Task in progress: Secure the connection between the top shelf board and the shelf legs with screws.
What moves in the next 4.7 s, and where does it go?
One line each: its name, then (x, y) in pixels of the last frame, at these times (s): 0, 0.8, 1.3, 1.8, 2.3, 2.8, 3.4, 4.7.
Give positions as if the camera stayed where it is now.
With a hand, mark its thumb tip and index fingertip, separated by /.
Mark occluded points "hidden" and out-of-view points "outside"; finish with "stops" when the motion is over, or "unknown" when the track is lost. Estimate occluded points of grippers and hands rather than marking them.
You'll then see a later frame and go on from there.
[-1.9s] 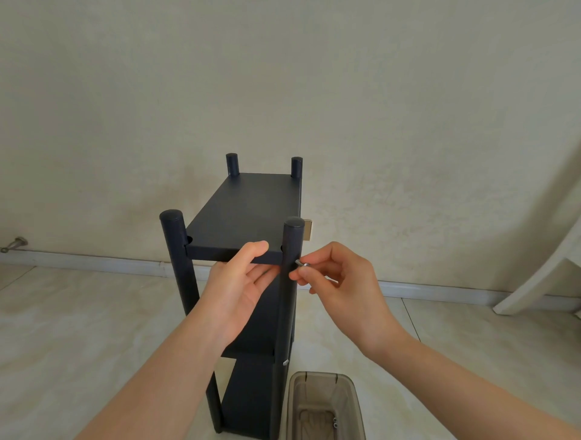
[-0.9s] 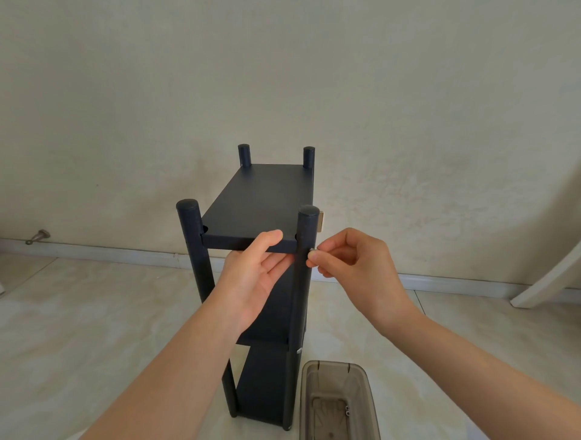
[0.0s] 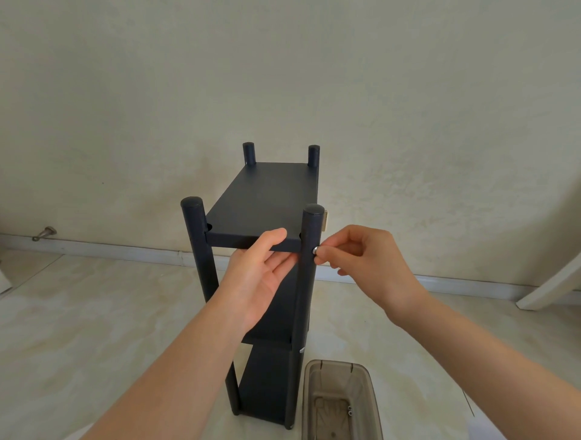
black three-tier shelf: (272, 286) (273, 287) (273, 286) (271, 295) (277, 295) (280, 294) (284, 302) (296, 298)
left hand: (286, 230)/(277, 226) (289, 230)/(279, 232) (288, 234)/(275, 235) (290, 234)/(286, 252) (327, 257)/(306, 224) (323, 252)/(303, 223) (322, 245)/(303, 230) (331, 243)/(313, 239)
right hand: (315, 246)/(318, 250) (310, 250)/(301, 219) (309, 251)/(302, 221) (311, 253)/(300, 227) (314, 255)/(298, 227) (322, 254)/(300, 224) (346, 300)/(337, 302) outside

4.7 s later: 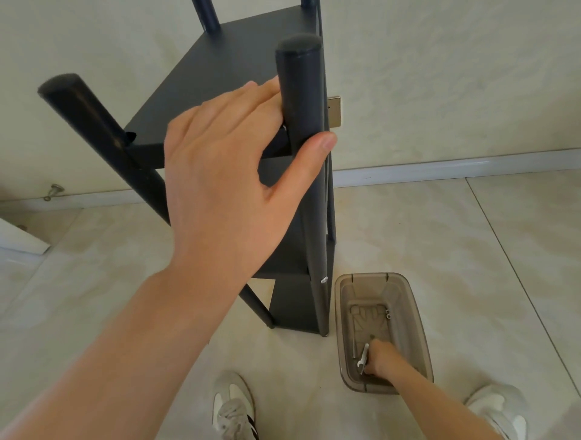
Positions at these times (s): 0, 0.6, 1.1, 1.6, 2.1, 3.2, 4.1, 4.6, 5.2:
black three-tier shelf: (281, 231) (286, 231) (288, 232) (293, 238) (298, 227) (256, 222) (185, 264) (155, 279) (198, 265)
translucent brown plastic bin: (381, 331) (381, 331) (381, 331) (389, 330) (439, 316) (439, 293) stops
left hand: (324, 123)/(298, 126) (328, 126)/(299, 128) (326, 126)/(299, 130) (333, 125)/(302, 128) (323, 129)/(296, 127) (313, 127)/(289, 100) (91, 143)/(117, 157) outside/(10, 251) (77, 309)/(96, 289)
right hand: (365, 368)/(368, 361) (367, 363)/(365, 357) (361, 359)/(364, 356) (378, 321)/(379, 306) (431, 303)/(448, 279) (327, 201)/(310, 221) (240, 192)/(243, 201) (160, 249)/(167, 251) (191, 267)/(195, 268)

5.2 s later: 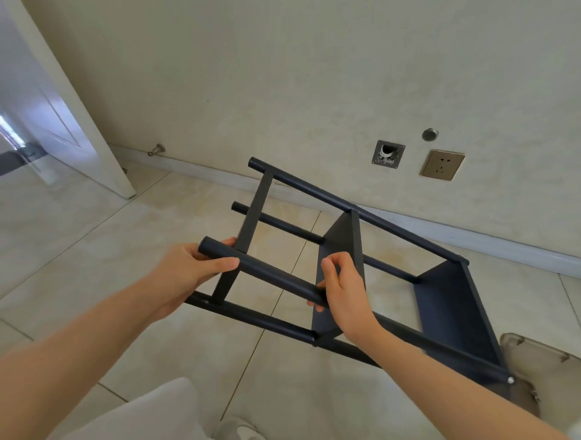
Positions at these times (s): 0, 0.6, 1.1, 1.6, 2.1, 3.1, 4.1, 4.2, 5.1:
black three-tier shelf: (338, 263) (328, 277) (329, 280) (327, 276) (323, 278) (328, 280) stops
small metal nut: hidden hidden hidden hidden (268, 311) (266, 330) hidden hidden hidden
left hand: (238, 263)/(241, 250) (244, 315)/(239, 310) (249, 328)/(240, 328) (252, 325)/(241, 326) (252, 337)/(238, 335) (255, 343)/(258, 300) (256, 343)/(257, 303) stops
right hand: (323, 262)/(321, 264) (311, 294)/(312, 292) (309, 297)/(308, 304) (286, 307)/(285, 312) (270, 307)/(265, 307) (265, 328)/(263, 329) (253, 331)/(251, 335) (253, 332)/(252, 335) (254, 338)/(251, 341)

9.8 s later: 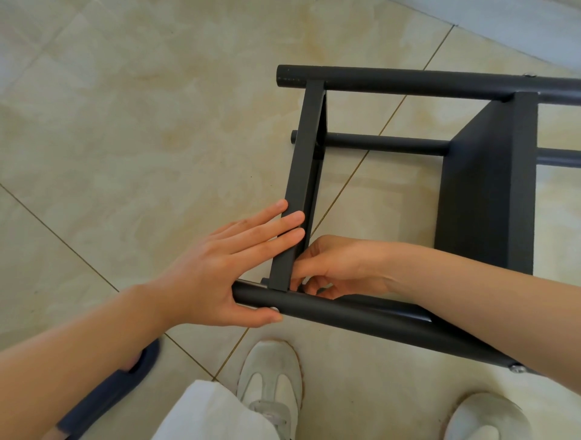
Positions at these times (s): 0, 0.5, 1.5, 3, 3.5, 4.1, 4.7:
black three-tier shelf: (484, 207) (484, 206) (482, 203) (509, 202) hidden hidden hidden
left hand: (288, 302)/(296, 226) (288, 302)/(296, 226) (289, 303)/(295, 225) (303, 291)/(290, 238) (373, 89)/outside unknown
right hand: (278, 280)/(280, 292) (281, 282)/(279, 291) (283, 286)/(278, 291) (314, 298)/(285, 287) (401, 171)/(335, 168) unknown

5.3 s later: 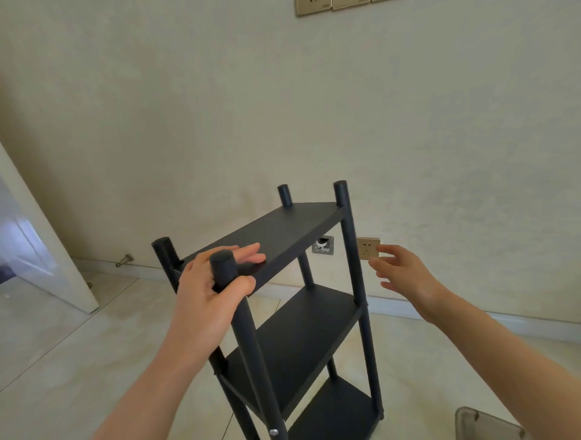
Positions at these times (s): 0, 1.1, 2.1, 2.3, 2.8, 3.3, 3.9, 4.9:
black three-tier shelf: (292, 340) (304, 337) (303, 338) (304, 341) (306, 354) (308, 353) stops
left hand: (251, 276)/(261, 253) (219, 236)/(225, 236) (220, 239)/(200, 239) (248, 250)/(195, 247) (326, 280)/(310, 281) (337, 297)/(342, 291) (338, 301)/(342, 295) (335, 296)/(345, 298)
right hand: (369, 259)/(375, 247) (382, 271)/(382, 254) (362, 305)/(360, 299) (354, 312)/(360, 306) (333, 321)/(331, 311) (385, 272)/(378, 218) (389, 257)/(367, 224) (401, 284)/(385, 236)

